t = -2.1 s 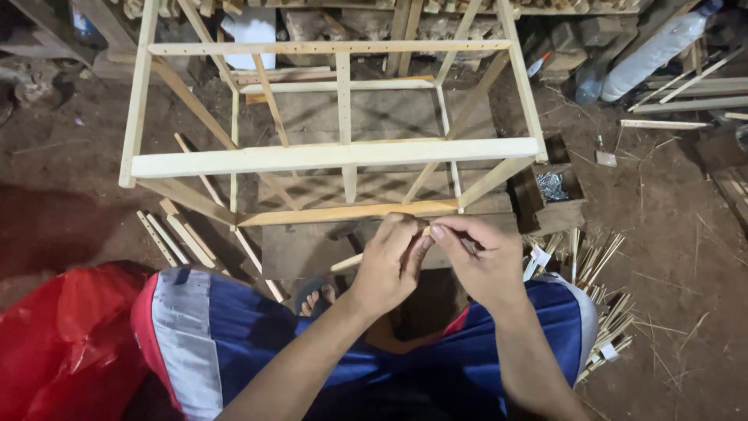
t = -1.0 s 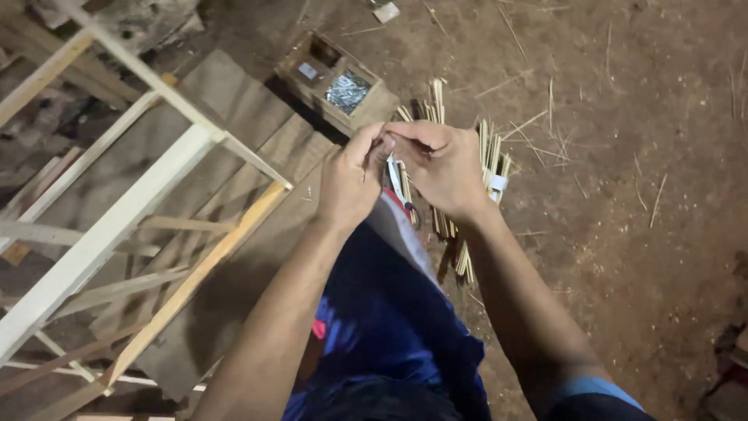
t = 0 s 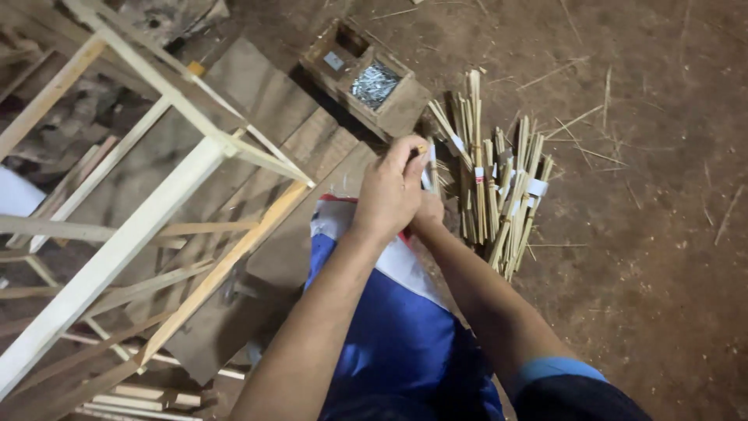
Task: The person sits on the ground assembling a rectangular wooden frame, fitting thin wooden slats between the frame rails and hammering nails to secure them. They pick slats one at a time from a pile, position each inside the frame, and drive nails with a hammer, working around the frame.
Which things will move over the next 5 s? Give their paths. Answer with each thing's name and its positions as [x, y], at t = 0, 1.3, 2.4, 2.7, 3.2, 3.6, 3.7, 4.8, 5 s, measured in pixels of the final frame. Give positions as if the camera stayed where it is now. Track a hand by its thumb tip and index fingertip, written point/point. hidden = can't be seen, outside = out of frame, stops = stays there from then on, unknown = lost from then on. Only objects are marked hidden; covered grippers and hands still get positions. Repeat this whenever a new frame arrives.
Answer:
thin wooden slat with holes: [416, 151] outside outside outside outside outside outside outside outside
red-handled pliers: hidden outside outside outside outside outside outside [267, 399] [281, 396]
left hand: [423, 159]/[427, 145] outside outside outside outside outside outside outside outside
right hand: [397, 212]/[405, 212] outside outside/[263, 413] outside/[250, 378] outside/[252, 393] [270, 372]/[251, 351] [280, 373]/[278, 361] [335, 355]/[308, 353] [339, 362]/[344, 362]

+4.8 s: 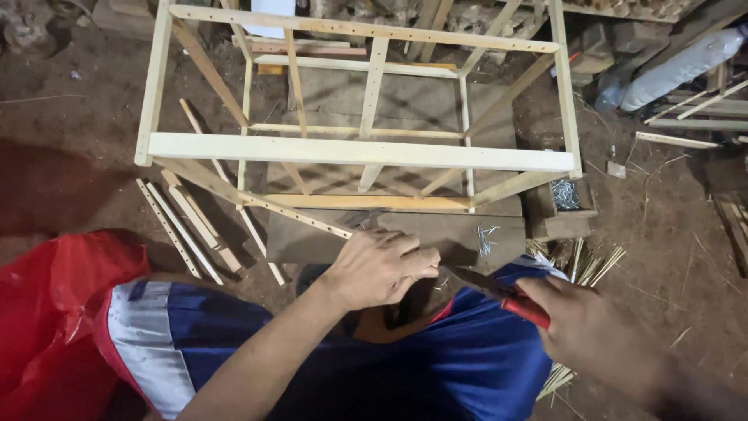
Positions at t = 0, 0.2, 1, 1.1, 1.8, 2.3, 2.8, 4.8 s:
thin wooden slat with holes: [332, 229] [336, 228] [329, 233] [328, 236] [410, 219] [410, 157] [411, 102] [390, 101]
red-handled pliers: [505, 298] [512, 306] [476, 274] [456, 261] [443, 235] stops
rectangular wooden frame: [362, 115] [362, 115] [362, 115] [362, 115] [362, 115] [376, 88] [370, 91] [385, 96]
left hand: [431, 269]/[428, 258] [435, 271]/[433, 260] [416, 221]/[426, 209] [414, 207]/[425, 191] [431, 181]/[429, 163] [409, 51]/[404, 21] [386, 43]/[381, 45] [396, 43]/[394, 37]
right hand: [539, 321]/[512, 302] [530, 328]/[535, 331] [475, 277]/[468, 277] [451, 264]/[448, 267] [396, 253]/[402, 248] [399, 188]/[399, 192] [401, 126]/[404, 119] [399, 131]/[393, 124]

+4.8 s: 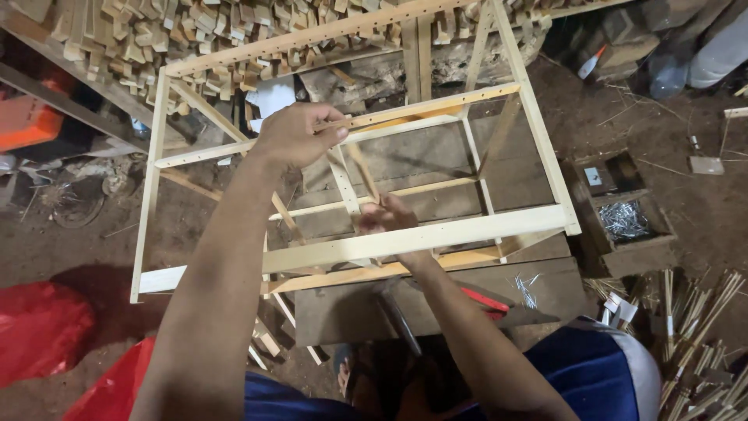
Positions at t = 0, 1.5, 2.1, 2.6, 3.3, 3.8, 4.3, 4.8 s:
thin wooden slat with holes: [367, 178] [374, 187] [390, 210] [377, 202] [441, 153] [437, 159] [428, 155] [410, 160]
rectangular wooden frame: [351, 181] [341, 173] [323, 179] [323, 179] [323, 179] [328, 169] [321, 168] [312, 169]
left hand: [341, 135]/[342, 128] [345, 134]/[343, 135] [367, 154]/[337, 127] [382, 163]/[389, 164] [372, 157]/[360, 103] [337, 156]/[340, 139] [325, 160]/[327, 142] [407, 143]/[400, 131]
right hand: [383, 204]/[376, 199] [388, 192]/[372, 207] [388, 259]/[390, 242] [386, 254]/[387, 237] [421, 174]/[418, 168] [415, 177]/[414, 168] [410, 173]/[409, 168] [410, 172]/[414, 180]

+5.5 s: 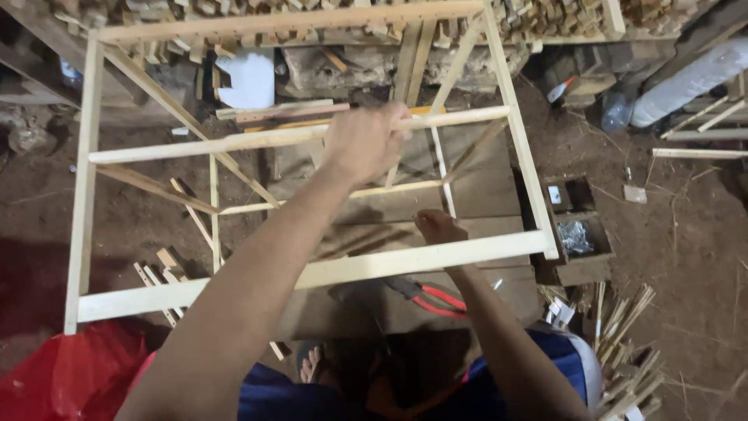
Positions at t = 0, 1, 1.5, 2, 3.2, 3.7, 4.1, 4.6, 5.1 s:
thin wooden slat with holes: [395, 166] [393, 168] [395, 166] [395, 168] [386, 179] [393, 178] [399, 177] [397, 178] [392, 183]
red-handled pliers: [429, 296] [390, 305] [393, 323] stops
rectangular wooden frame: [313, 170] [310, 178] [309, 176] [312, 174] [305, 167] [309, 183] [313, 189] [317, 179] [310, 174]
left hand: [394, 136]/[394, 124] [400, 120]/[392, 116] [401, 122]/[394, 123] [402, 127]/[394, 126] [396, 133]/[395, 124] [402, 134]/[403, 126] [406, 130]/[391, 141] [404, 134]/[401, 130] [409, 141]/[399, 133]
right hand: [418, 221]/[419, 217] [384, 322]/[402, 316] [380, 366]/[392, 366] [398, 274]/[412, 255] [418, 292]/[418, 292] [429, 243]/[425, 242] [416, 307]/[414, 304] [388, 304]/[391, 304] [404, 326]/[400, 319]

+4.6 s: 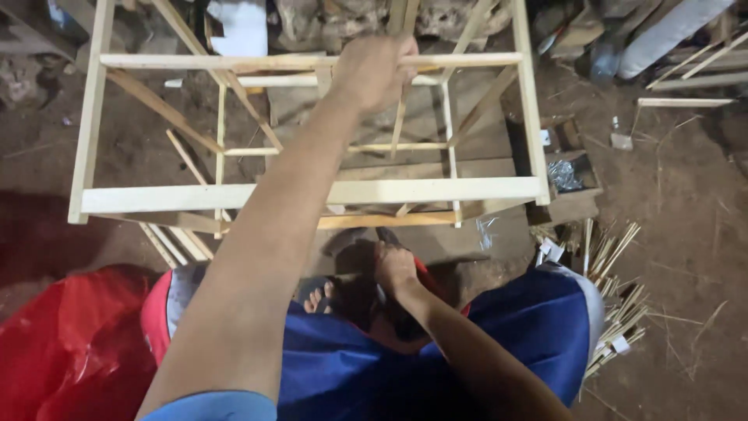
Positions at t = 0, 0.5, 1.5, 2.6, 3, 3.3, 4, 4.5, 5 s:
thin wooden slat with holes: [400, 119] [393, 120] [383, 124] [392, 122] [393, 119] [394, 120] [393, 119] [399, 120] [393, 119]
rectangular wooden frame: [321, 111] [318, 111] [313, 116] [313, 117] [311, 117] [313, 117] [310, 114] [317, 118] [305, 113]
left hand: [409, 71]/[407, 67] [415, 79]/[405, 70] [394, 94]/[394, 94] [393, 93]/[397, 81] [398, 94]/[393, 84] [406, 93]/[394, 86] [399, 91]/[393, 84] [408, 90]/[401, 84] [410, 89]/[410, 81]
right hand: [381, 255]/[383, 256] [406, 262]/[402, 256] [429, 68]/[429, 56] [425, 68]/[421, 64] [429, 67]/[424, 61] [426, 72]/[424, 67] [425, 68]/[424, 67] [428, 74]/[427, 86] [457, 92]/[453, 96]

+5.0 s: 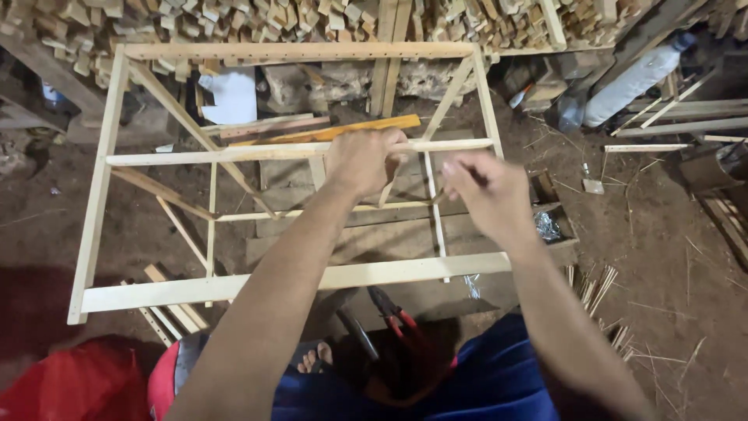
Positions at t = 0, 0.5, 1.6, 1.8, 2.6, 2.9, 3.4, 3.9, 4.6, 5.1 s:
thin wooden slat with holes: [387, 188] [398, 177] [430, 168] [425, 183] [371, 244] [371, 244] [371, 244] [371, 244] [371, 244] [371, 233]
rectangular wooden frame: [304, 181] [315, 176] [321, 203] stops
left hand: [399, 157]/[399, 150] [401, 154]/[398, 145] [422, 209]/[422, 209] [443, 293]/[440, 292] [425, 291]/[420, 283] [426, 297]/[421, 290] [407, 299]/[408, 294] [425, 295]/[424, 291] [419, 290]/[418, 286] [378, 284]/[381, 283]
right hand: [442, 163]/[438, 166] [497, 240]/[485, 260] [413, 196]/[410, 203] [422, 182]/[422, 191] [464, 279]/[466, 282] [464, 280]/[472, 282] [464, 282]/[470, 284] [457, 273]/[461, 272] [459, 278]/[459, 283] [413, 285]/[414, 285]

